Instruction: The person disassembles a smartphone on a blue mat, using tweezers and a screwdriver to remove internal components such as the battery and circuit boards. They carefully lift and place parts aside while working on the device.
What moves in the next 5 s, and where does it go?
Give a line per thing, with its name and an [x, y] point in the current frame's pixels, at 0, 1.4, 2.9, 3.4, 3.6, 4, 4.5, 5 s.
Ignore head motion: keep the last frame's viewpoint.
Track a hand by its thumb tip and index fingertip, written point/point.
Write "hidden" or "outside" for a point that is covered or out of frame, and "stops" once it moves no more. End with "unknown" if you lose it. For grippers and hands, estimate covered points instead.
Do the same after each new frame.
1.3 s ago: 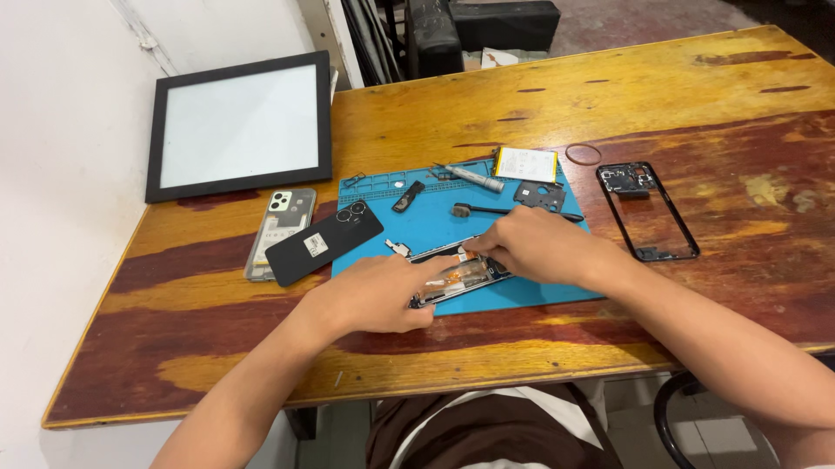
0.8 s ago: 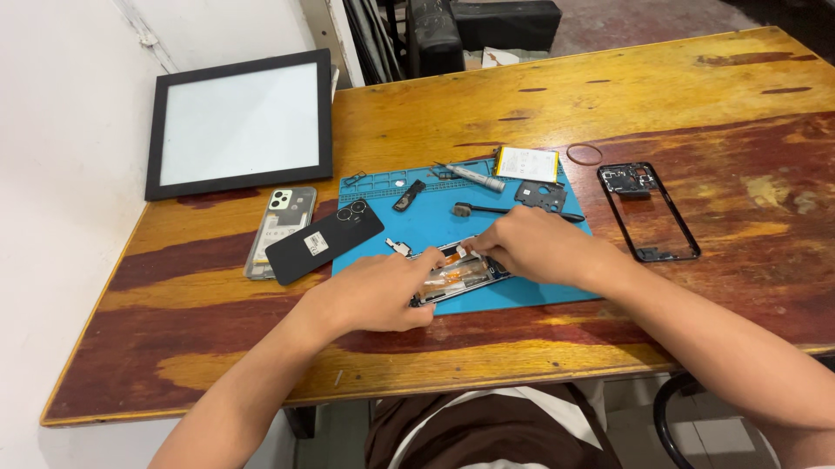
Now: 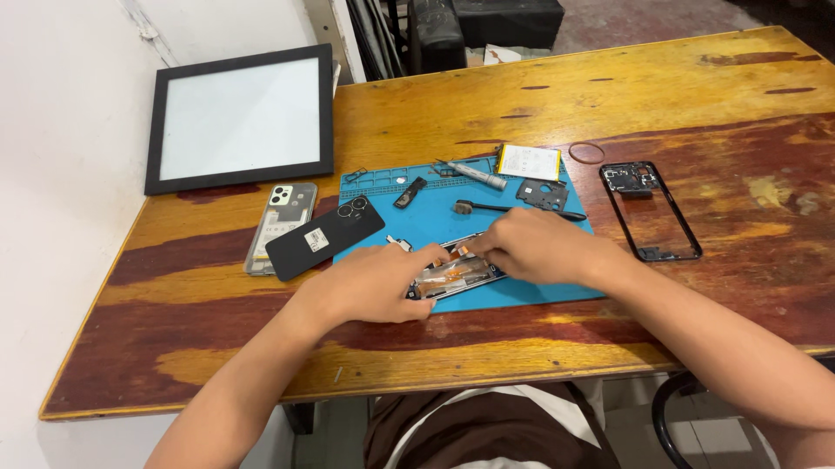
left hand: [426, 310]/[445, 259] [445, 316]/[452, 254] [444, 316]/[452, 253] [444, 316]/[451, 254] [442, 318]/[450, 256] [444, 315]/[452, 253] [444, 316]/[451, 254] [436, 314]/[450, 251]
right hand: [490, 256]/[463, 250] [520, 228]/[477, 235] [518, 232]/[473, 237] [504, 241]/[460, 238] [507, 235]/[464, 236] [497, 241]/[454, 239] [500, 239]/[459, 241] [484, 249]/[446, 247]

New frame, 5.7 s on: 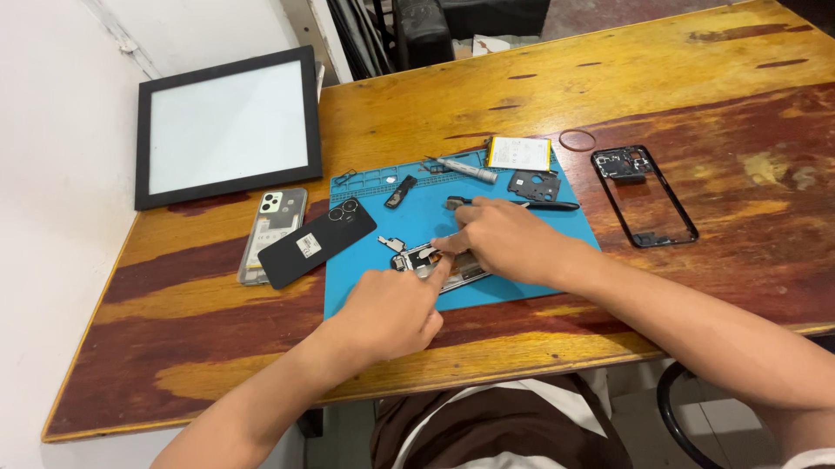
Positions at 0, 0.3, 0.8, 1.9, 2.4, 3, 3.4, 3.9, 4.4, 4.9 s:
left hand: [428, 314]/[438, 261] [427, 313]/[439, 260] [430, 319]/[430, 262] [432, 318]/[430, 270] [433, 317]/[431, 268] [433, 317]/[431, 270] [433, 317]/[431, 269] [433, 317]/[432, 268] [401, 260]/[412, 243] [413, 270]/[408, 253]

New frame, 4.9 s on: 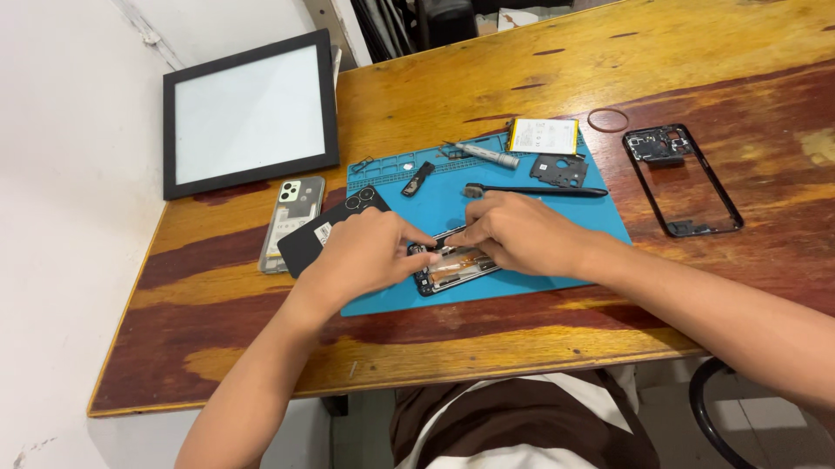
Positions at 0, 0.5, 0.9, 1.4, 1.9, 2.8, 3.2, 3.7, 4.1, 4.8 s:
left hand: [433, 264]/[428, 246] [445, 277]/[423, 250] [457, 310]/[424, 270] [454, 290]/[439, 288] [481, 315]/[445, 277] [476, 314]/[452, 279] stops
right hand: [482, 246]/[444, 245] [479, 246]/[444, 244] [478, 254]/[446, 250] [482, 254]/[449, 249] [472, 253]/[463, 250] [474, 254]/[466, 255] [472, 254]/[467, 254] [473, 256]/[470, 260] [466, 251]/[469, 254] [467, 249]/[463, 248]

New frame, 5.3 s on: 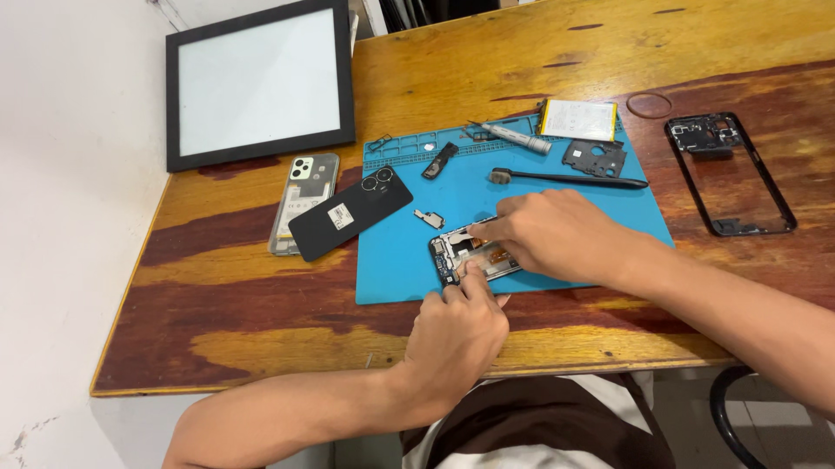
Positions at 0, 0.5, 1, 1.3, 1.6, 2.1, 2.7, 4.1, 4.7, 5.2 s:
left hand: [497, 303]/[467, 267] [495, 300]/[469, 262] [506, 287]/[470, 260] [504, 282]/[470, 260] [496, 276]/[471, 248] [483, 266]/[473, 254] [449, 267]/[456, 265] [500, 314]/[483, 292] stops
right hand: [498, 243]/[471, 233] [519, 243]/[483, 236] [528, 235]/[497, 231] [531, 227]/[502, 219] [533, 224]/[501, 219] [525, 227]/[494, 218] [528, 228]/[481, 230] [514, 231]/[468, 229] [517, 258]/[482, 248] [529, 265]/[478, 250]

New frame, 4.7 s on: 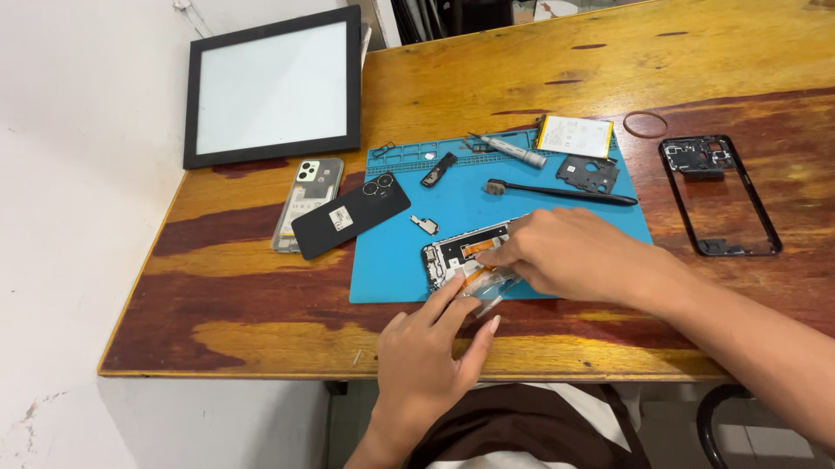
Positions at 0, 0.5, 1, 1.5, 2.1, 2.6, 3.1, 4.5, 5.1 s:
right hand: [511, 269]/[478, 257] [523, 276]/[474, 258] [513, 282]/[472, 256] [504, 283]/[469, 253] [506, 285]/[472, 251] [504, 285]/[475, 252] [504, 290]/[476, 254] [507, 289]/[479, 256] [510, 295]/[471, 247]

